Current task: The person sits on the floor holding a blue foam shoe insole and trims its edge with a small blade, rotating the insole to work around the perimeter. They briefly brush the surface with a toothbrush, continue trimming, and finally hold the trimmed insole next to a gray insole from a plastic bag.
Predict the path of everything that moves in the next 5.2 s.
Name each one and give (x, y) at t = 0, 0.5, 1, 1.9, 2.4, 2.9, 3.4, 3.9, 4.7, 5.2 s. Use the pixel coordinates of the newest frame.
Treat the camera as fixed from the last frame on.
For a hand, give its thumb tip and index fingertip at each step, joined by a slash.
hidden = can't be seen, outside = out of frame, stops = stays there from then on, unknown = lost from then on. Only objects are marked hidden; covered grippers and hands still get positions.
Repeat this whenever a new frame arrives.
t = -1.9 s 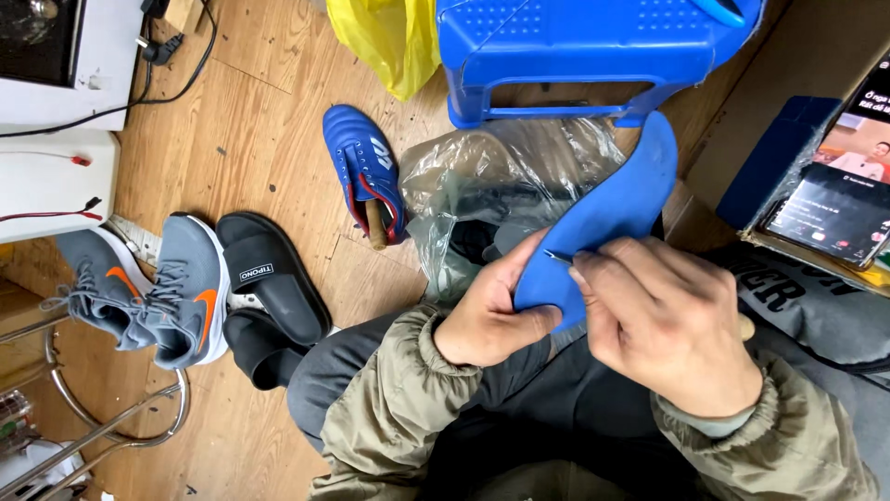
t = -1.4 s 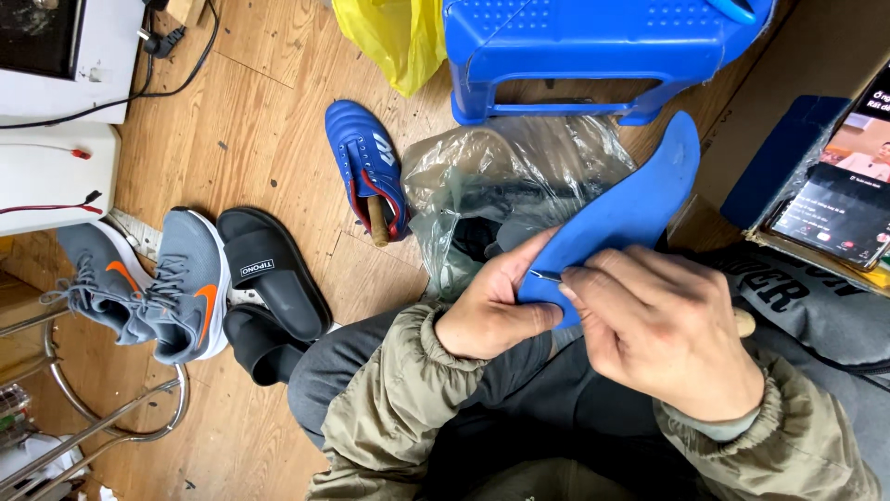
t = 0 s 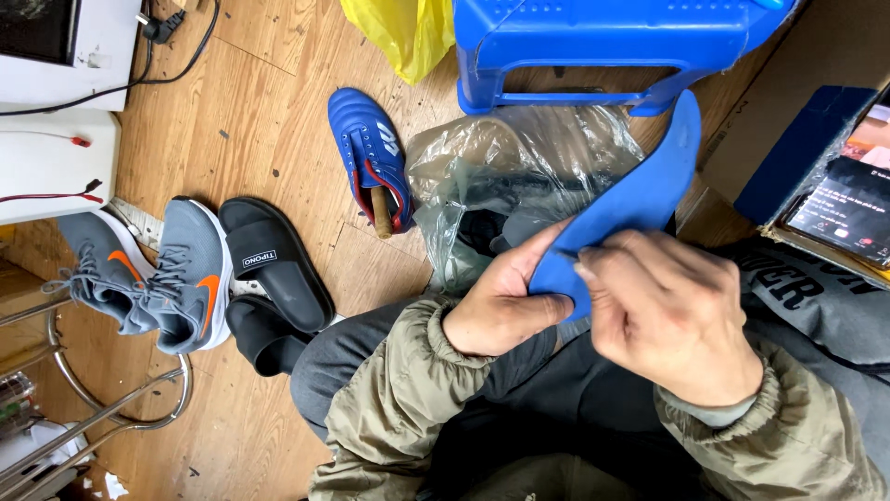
blue foam insole: (629, 206) (629, 210) (628, 215) (638, 203) (646, 187) (645, 179) (649, 167) (643, 182) (635, 195) (628, 207)
small blade tool with wooden handle: (572, 256) (553, 276) (565, 271) (815, 125) (642, 210) (626, 240) (660, 217) (589, 252) (551, 282) (578, 258)
left hand: (564, 309)/(590, 220) (568, 310)/(593, 220) (568, 311)/(596, 221) (540, 305)/(598, 209) (546, 293)/(590, 197) (540, 284)/(595, 208) (543, 278)/(595, 210) (541, 287)/(584, 210) (542, 291)/(585, 210) (544, 300)/(586, 216)
right hand: (595, 272)/(592, 266) (586, 283)/(577, 275) (597, 276)/(595, 273) (818, 142)/(826, 134) (655, 225)/(661, 213) (647, 243)/(656, 238) (660, 227)/(669, 219) (613, 252)/(618, 245) (584, 284)/(578, 270) (589, 270)/(589, 260)

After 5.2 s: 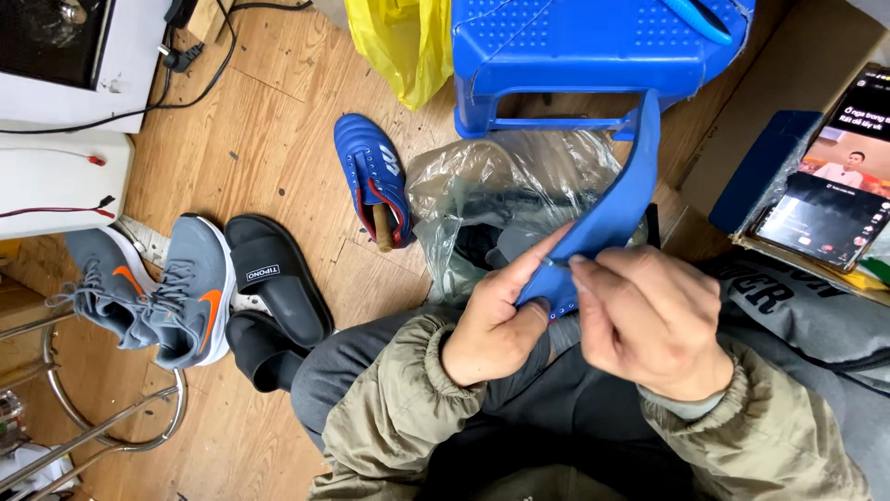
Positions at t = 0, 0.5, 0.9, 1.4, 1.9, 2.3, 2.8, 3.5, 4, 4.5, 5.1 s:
blue foam insole: (609, 220) (633, 319) (598, 500) outside (553, 486) (554, 462) (558, 448) (558, 434) (551, 432) (555, 435) (560, 442)
small blade tool with wooden handle: (563, 263) (660, 338) outside outside outside (597, 479) (592, 453) (592, 433) (592, 433) (591, 431) (592, 426)
left hand: (535, 306)/(572, 228) (560, 371)/(588, 335) (558, 490)/(566, 473) (546, 500)/(542, 473) (553, 486)/(545, 463) (546, 451)/(541, 436) (551, 430)/(542, 419) (548, 413)/(539, 403) (536, 403)/(531, 393) (544, 409)/(538, 399) (551, 411)/(546, 402)
right hand: (574, 274)/(573, 264) (668, 339)/(681, 342) (692, 491)/outside outside outside (611, 484)/(616, 486) (602, 453)/(610, 454) (603, 436)/(607, 434) (604, 433)/(605, 435) (600, 432)/(604, 433) (603, 427)/(604, 427)

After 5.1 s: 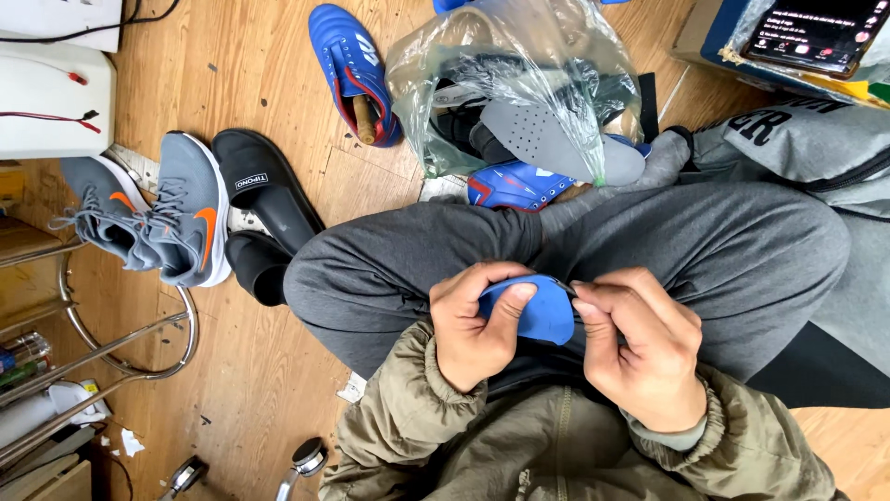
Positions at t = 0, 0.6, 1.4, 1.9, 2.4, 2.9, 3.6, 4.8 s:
blue foam insole: (540, 310) (541, 321) (518, 309) (536, 259) (496, 72) (492, 94) (495, 103) (505, 100)
small blade tool with wooden handle: (572, 291) (564, 287) (603, 367) (633, 284) (562, 4) (539, 43) (539, 55) (545, 55)
left hand: (530, 280)/(525, 273) (531, 298)/(535, 284) (495, 263)/(504, 269) (525, 248)/(557, 219) (491, 59)/(517, 25) (491, 90)/(507, 74) (490, 96)/(504, 86) (509, 84)/(524, 91)
right hand: (584, 291)/(584, 289) (576, 300)/(572, 286) (612, 394)/(587, 370) (639, 303)/(632, 272) (579, 10)/outside (550, 52)/(551, 26) (549, 64)/(550, 40) (552, 63)/(550, 46)

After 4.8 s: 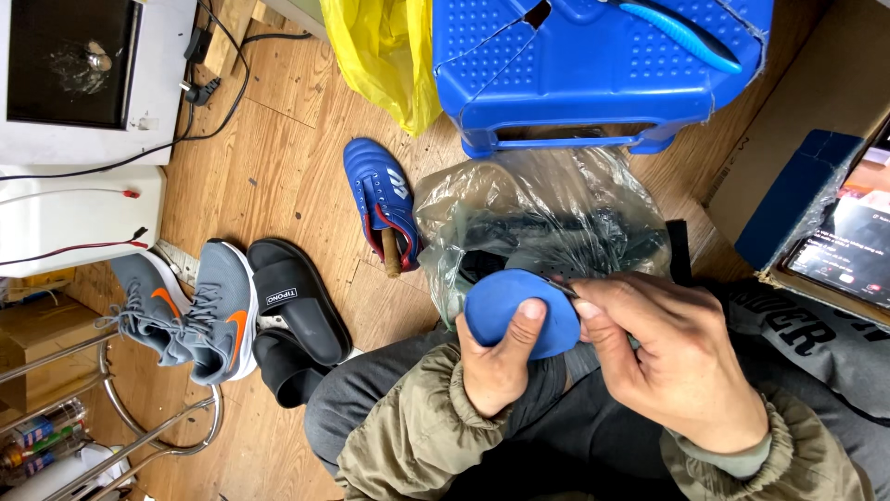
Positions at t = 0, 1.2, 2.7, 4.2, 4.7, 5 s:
blue foam insole: (531, 309) (524, 311) (529, 314) (539, 334) (542, 335) (549, 341)
small blade tool with wooden handle: (572, 292) (572, 280) (562, 292) (583, 270) (592, 292) (590, 271)
left hand: (536, 301)/(550, 294) (533, 289)/(562, 291) (527, 299)/(535, 292) (545, 312)/(560, 310) (548, 308)/(562, 305) (555, 319)/(568, 312)
right hand: (580, 304)/(577, 283) (586, 286)/(575, 276) (571, 301)/(566, 284) (649, 293)/(601, 266) (645, 294)/(595, 291) (658, 287)/(608, 276)

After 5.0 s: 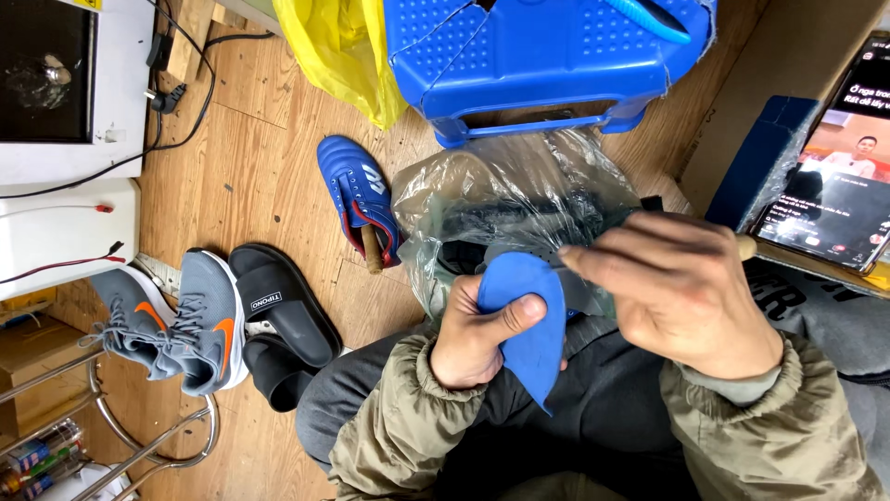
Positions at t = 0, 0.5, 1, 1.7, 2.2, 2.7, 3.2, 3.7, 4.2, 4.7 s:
blue foam insole: (528, 326) (522, 316) (526, 318) (530, 317) (567, 349) (560, 339) stops
small blade tool with wooden handle: (565, 253) (572, 291) (568, 280) (573, 259) (573, 230) (565, 232) (574, 237) (585, 239) (605, 240) (610, 221)
left hand: (533, 303)/(547, 296) (526, 296)/(540, 287) (535, 297)/(542, 282) (541, 303)/(549, 291) (576, 342)/(595, 319) (569, 352)/(601, 317) (587, 361)/(608, 319) (591, 357)/(603, 316) (586, 357)/(597, 315) (567, 335)/(582, 307)
right hand: (632, 266)/(581, 257) (632, 295)/(581, 273) (637, 290)/(586, 266) (634, 257)/(586, 252) (582, 239)/(553, 231) (574, 245)/(550, 228) (577, 255)/(548, 231) (575, 260)/(548, 230) (579, 265)/(558, 222) (579, 235)/(568, 208)

